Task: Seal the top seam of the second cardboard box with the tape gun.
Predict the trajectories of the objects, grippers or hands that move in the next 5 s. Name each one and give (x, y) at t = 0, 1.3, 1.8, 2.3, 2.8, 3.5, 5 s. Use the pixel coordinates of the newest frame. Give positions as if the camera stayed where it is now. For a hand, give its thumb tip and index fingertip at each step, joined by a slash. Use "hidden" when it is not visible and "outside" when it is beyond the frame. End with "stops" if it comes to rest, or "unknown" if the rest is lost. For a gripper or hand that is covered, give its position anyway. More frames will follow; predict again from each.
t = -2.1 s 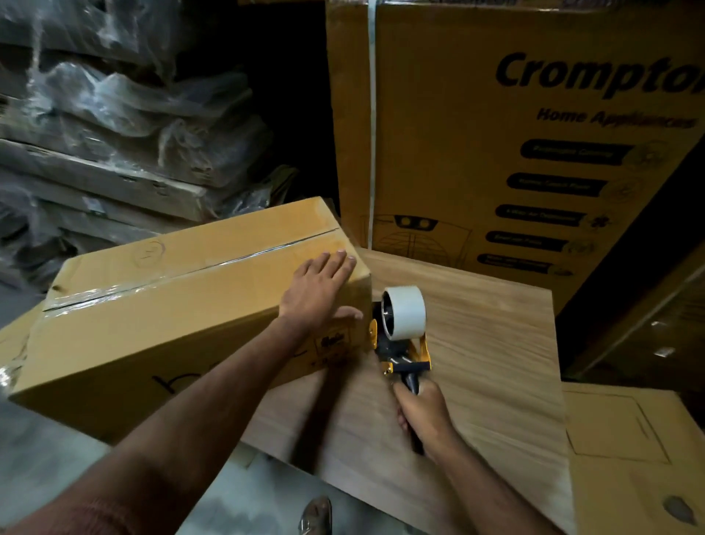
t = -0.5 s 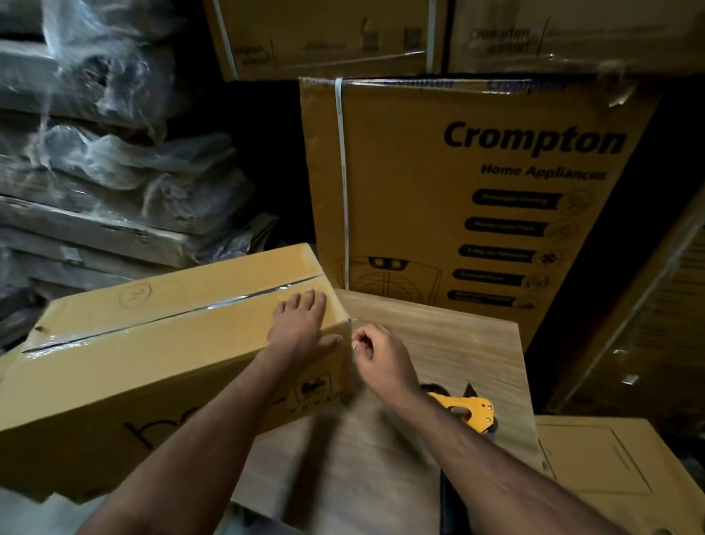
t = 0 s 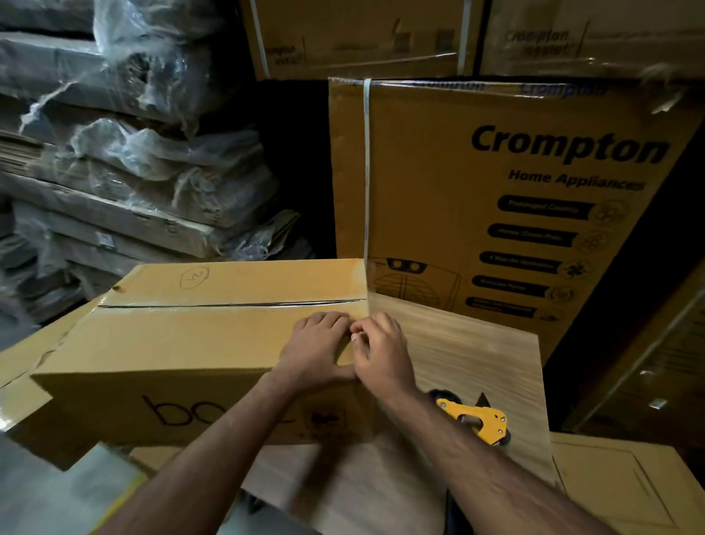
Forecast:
brown boAt cardboard box marked 21: (215, 340) (229, 323) (227, 326) (225, 332) (223, 339) (221, 338) (228, 334)
left hand: (366, 364)/(357, 322) (352, 320)/(351, 299) (352, 325)/(353, 309) (371, 379)/(358, 326) (339, 364)/(352, 331) (339, 320)/(340, 301) (342, 322)/(342, 304)
right hand: (356, 335)/(353, 331) (382, 261)/(377, 266) (368, 295)/(370, 296) (386, 315)/(375, 310) (346, 358)/(356, 326) (363, 353)/(350, 338) (348, 334)/(367, 320)

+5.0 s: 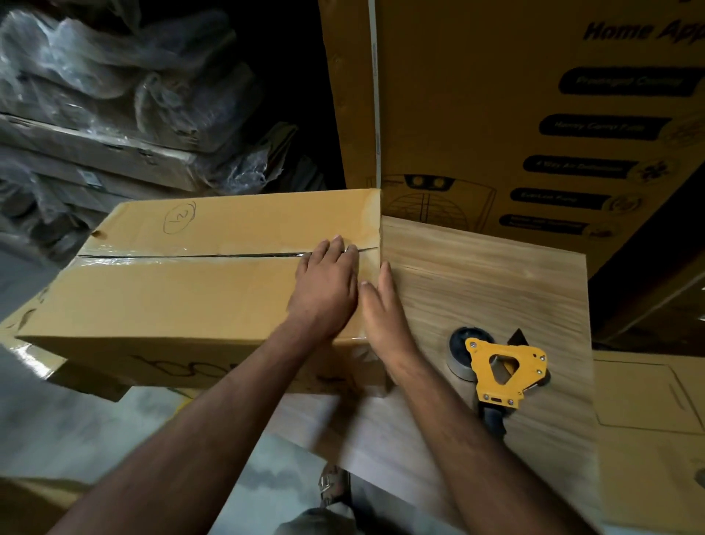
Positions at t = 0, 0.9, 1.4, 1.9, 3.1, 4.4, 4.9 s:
brown boAt cardboard box marked 21: (220, 289) (239, 310) (254, 303) (260, 293) (239, 291) (206, 277) (209, 272)
left hand: (353, 266)/(351, 242) (381, 368)/(364, 297) (276, 425)/(310, 347) (226, 379)/(230, 332) (197, 368)/(200, 307) (279, 364)/(252, 290) (433, 438)/(450, 398)
right hand: (362, 281)/(384, 259) (364, 281)/(346, 263) (323, 315)/(343, 280) (277, 334)/(306, 292) (193, 336)/(220, 300) (301, 348)/(311, 287) (475, 435)/(511, 426)

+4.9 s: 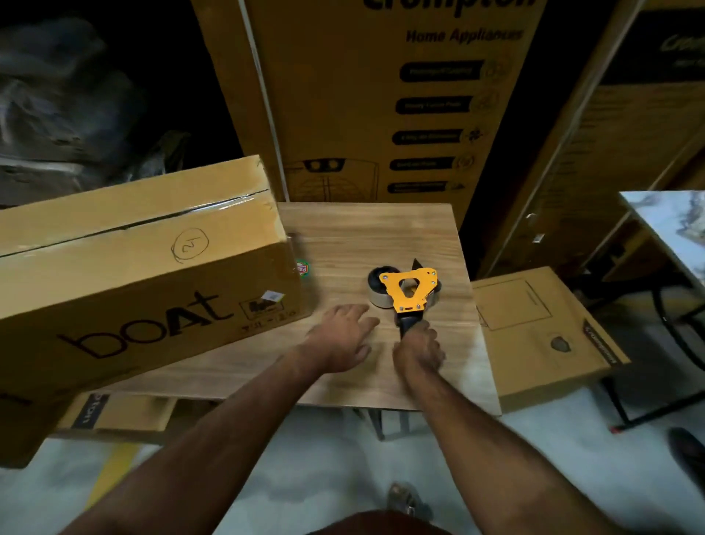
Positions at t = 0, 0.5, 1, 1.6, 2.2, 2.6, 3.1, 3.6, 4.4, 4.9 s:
brown boAt cardboard box marked 21: (143, 281) (143, 281) (143, 281) (143, 281) (143, 281) (143, 281) (143, 281) (143, 281) (143, 281) (126, 259)
yellow and black tape gun: (409, 295) (389, 261) (324, 200) (292, 159) (270, 145) (283, 141) (295, 171) (294, 178) (288, 176) (290, 198)
left hand: (368, 341)/(375, 311) (340, 304)/(339, 280) (330, 189)/(279, 106) (236, 139)/(276, 165) (224, 134)/(242, 152) (245, 149)/(243, 151) (262, 148)/(258, 152) (264, 152)/(260, 162) (264, 158)/(257, 172) (268, 176)/(273, 163)
right hand: (401, 341)/(423, 326) (384, 291)/(396, 284) (337, 246)/(340, 241) (294, 197)/(295, 195) (257, 177)/(258, 177) (266, 169)/(267, 168) (277, 196)/(279, 202) (278, 203)/(277, 207) (277, 206)/(280, 210) (279, 229)/(284, 233)

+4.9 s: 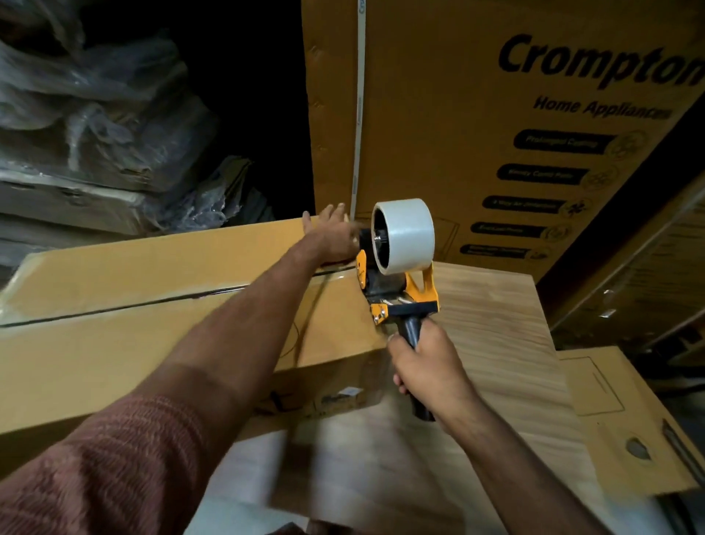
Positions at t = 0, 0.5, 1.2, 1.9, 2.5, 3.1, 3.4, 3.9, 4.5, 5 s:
brown boAt cardboard box marked 21: (187, 325) (178, 346) (195, 355) (158, 355) (159, 357) (216, 352) (216, 352) (216, 352) (164, 338) (185, 335)
yellow and black tape gun: (399, 287) (412, 331) (424, 354) (413, 380) (412, 376) (483, 389) (508, 410) (524, 404) stops
left hand: (357, 241)/(360, 223) (371, 272)/(376, 261) (370, 365)/(363, 316) (360, 337)/(368, 294) (367, 369)/(365, 291) (418, 458)/(438, 407) (448, 466)/(460, 415) (398, 402)/(396, 384) (377, 327)/(358, 266) (381, 310)/(350, 268)
right hand: (390, 333)/(396, 339) (407, 394)/(415, 399) (426, 425)/(430, 430) (415, 455)/(418, 462) (392, 446)/(404, 454) (453, 463)/(463, 444) (475, 475)/(491, 464) (435, 399)/(425, 383) (411, 305)/(403, 294) (380, 270)/(370, 261)

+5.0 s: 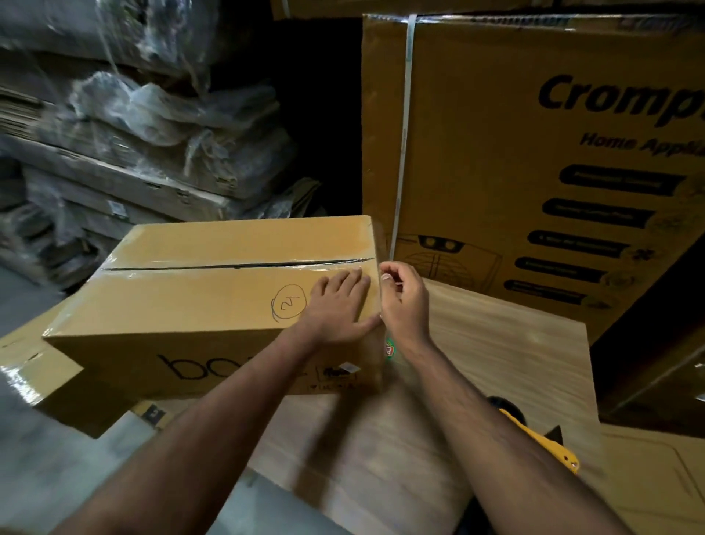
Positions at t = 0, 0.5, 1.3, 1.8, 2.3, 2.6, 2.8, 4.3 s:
left hand: (382, 311)/(366, 272) (378, 298)/(369, 273) (378, 298)/(371, 275) (375, 295)/(370, 275) (367, 292)/(367, 280) (368, 293)/(368, 281) (366, 292)/(367, 279) (350, 284)/(347, 267)
right hand: (387, 275)/(381, 266) (386, 226)/(390, 217) (398, 244)/(390, 252) (397, 229)/(386, 233) (374, 276)/(384, 262) (376, 286)/(379, 269) (385, 288)/(383, 272) (379, 305)/(367, 290)

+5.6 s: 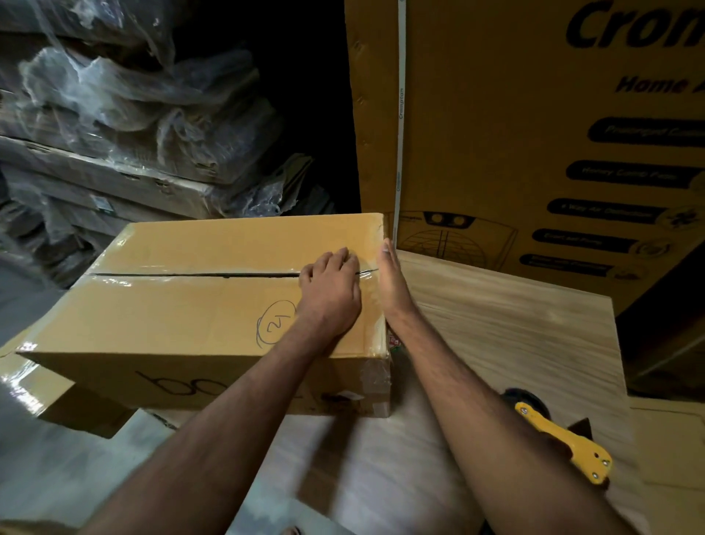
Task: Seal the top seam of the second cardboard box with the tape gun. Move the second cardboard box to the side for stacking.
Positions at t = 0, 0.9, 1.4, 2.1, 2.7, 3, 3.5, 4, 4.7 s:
brown boAt cardboard box marked 21: (220, 312) (224, 324) (186, 373) (211, 432) (164, 467) (25, 442) outside outside (47, 239)
left hand: (353, 272)/(351, 252) (352, 327)/(339, 303) (250, 428)/(275, 382) (133, 517)/(168, 511) outside outside outside outside (68, 284)/(56, 276)
right hand: (377, 237)/(382, 237) (361, 292)/(351, 267) (281, 391)/(314, 353) (333, 411)/(371, 370) (283, 442)/(297, 419) (148, 411)/(171, 386) (10, 306)/(64, 285) (54, 257)/(92, 244) (99, 251)/(110, 235)

